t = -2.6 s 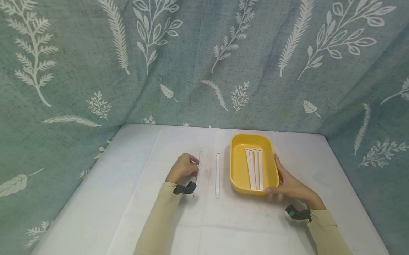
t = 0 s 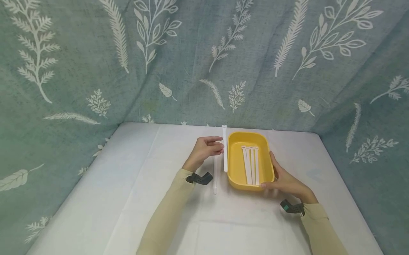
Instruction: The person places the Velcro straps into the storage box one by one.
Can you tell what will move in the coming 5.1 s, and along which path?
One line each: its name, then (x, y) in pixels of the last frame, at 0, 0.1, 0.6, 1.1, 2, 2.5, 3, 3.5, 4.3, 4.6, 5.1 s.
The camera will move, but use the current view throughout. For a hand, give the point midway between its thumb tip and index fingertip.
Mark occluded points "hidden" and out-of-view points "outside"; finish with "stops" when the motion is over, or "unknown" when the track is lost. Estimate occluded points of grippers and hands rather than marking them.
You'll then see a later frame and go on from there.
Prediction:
white Velcro strap: (225, 149) (226, 148) (231, 146) (236, 147) (243, 153) (245, 157) (246, 159) (251, 160) (253, 163) stops
left hand: (215, 143) (217, 142) (222, 140) (226, 141) (233, 148) (234, 153) (235, 154) (241, 155) (244, 157) stops

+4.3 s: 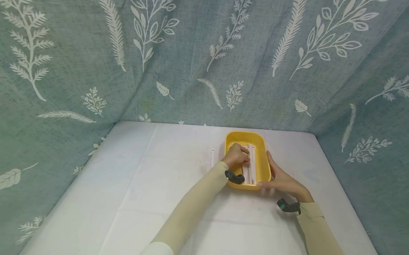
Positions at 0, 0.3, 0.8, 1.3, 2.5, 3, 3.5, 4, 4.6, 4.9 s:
left hand: (242, 157) (242, 157) (241, 159) (244, 155) (202, 145) (200, 155) (203, 160) stops

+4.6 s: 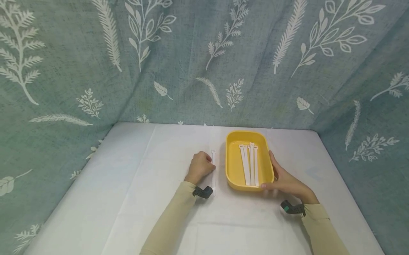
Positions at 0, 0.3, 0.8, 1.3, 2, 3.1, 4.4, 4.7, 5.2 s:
white Velcro strap: (213, 173) (212, 173) (210, 174) (210, 172) (208, 170) (210, 170) (216, 160) (218, 161) (225, 156)
left hand: (205, 164) (204, 164) (204, 164) (204, 164) (205, 167) (206, 158) (206, 149) (209, 149) (215, 143)

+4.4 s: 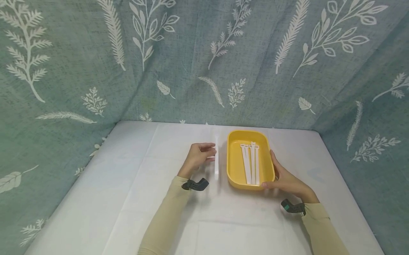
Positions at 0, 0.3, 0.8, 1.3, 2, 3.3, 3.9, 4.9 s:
white Velcro strap: (217, 156) (219, 156) (226, 152) (236, 151) (244, 152) (251, 158) (250, 161) (248, 165)
left hand: (208, 148) (210, 147) (216, 142) (225, 140) (234, 144) (241, 151) (240, 154) (238, 157)

